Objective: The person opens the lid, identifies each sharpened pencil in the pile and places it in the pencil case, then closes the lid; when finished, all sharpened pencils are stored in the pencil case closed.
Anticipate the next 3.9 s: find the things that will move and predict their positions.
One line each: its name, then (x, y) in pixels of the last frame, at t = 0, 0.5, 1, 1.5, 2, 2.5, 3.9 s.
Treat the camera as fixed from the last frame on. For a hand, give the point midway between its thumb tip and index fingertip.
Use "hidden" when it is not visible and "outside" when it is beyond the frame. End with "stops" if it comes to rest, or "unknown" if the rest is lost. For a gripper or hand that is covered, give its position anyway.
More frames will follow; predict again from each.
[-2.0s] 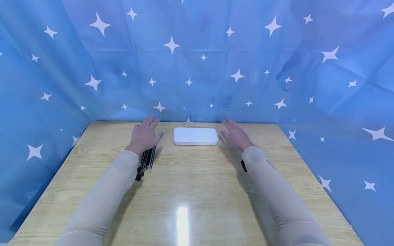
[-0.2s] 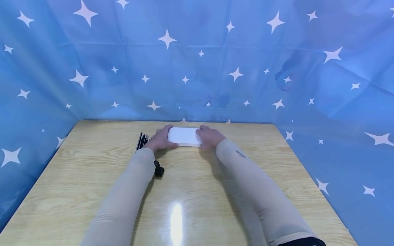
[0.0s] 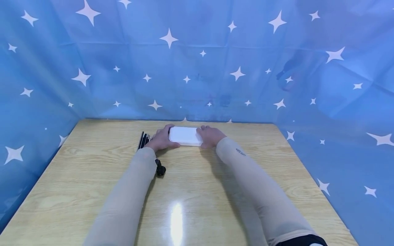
right hand: (205, 139) (203, 137) (202, 136) (203, 135) (202, 135) (202, 134) (199, 132)

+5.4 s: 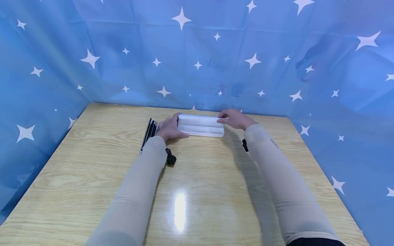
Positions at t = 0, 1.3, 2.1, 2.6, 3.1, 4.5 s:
left hand: (190, 124) (189, 121) (189, 121) (189, 122) (190, 121) (171, 119)
right hand: (223, 120) (226, 101) (230, 104) (223, 127) stops

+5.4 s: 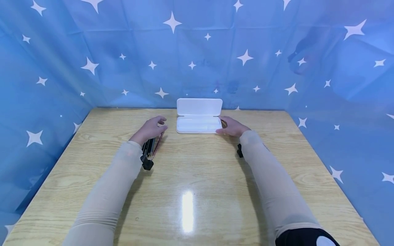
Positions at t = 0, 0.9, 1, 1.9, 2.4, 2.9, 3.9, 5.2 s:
red pencil: (159, 142) (163, 142) (163, 142) (164, 144) (164, 139) (165, 130) (170, 116) (181, 105)
left hand: (171, 123) (171, 134) (171, 134) (172, 136) (173, 130) (173, 120) (174, 105) (186, 99)

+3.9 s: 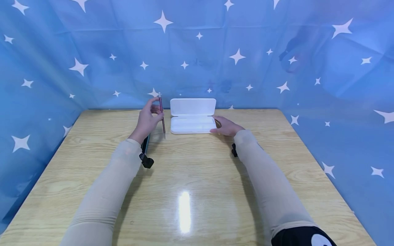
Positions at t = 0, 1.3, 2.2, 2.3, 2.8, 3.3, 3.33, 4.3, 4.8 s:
red pencil: (163, 116) (174, 106) (186, 106) (188, 107) (197, 115) (198, 119) (198, 120) (194, 122) (193, 122)
left hand: (166, 106) (179, 99) (191, 107) (194, 109) (201, 117) (201, 120) (201, 121) (194, 121) (180, 118)

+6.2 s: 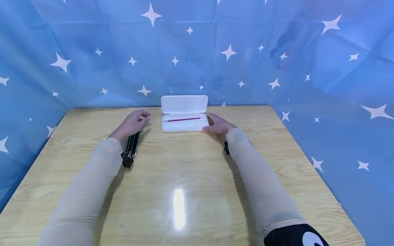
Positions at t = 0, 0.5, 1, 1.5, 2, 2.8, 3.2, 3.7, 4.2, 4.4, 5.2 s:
teal pencil: (137, 144) (137, 144) (139, 143) (143, 142) (144, 144) (146, 146) (146, 147) (147, 144) (150, 139) (152, 136) (154, 127)
left hand: (154, 116) (152, 114) (155, 118) (159, 123) (156, 134) (155, 140) (154, 141) (155, 138) (158, 133) (159, 130) (160, 122)

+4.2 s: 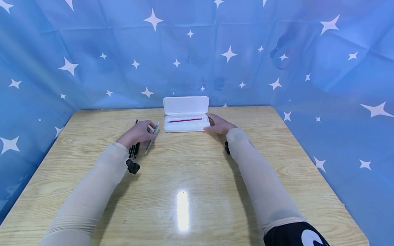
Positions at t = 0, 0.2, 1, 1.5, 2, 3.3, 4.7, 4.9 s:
teal pencil: (152, 139) (154, 136) (156, 128) (157, 123) (158, 118) (161, 108) (172, 111) (177, 111)
left hand: (160, 133) (161, 130) (162, 122) (162, 117) (162, 112) (165, 104) (177, 108) (182, 111)

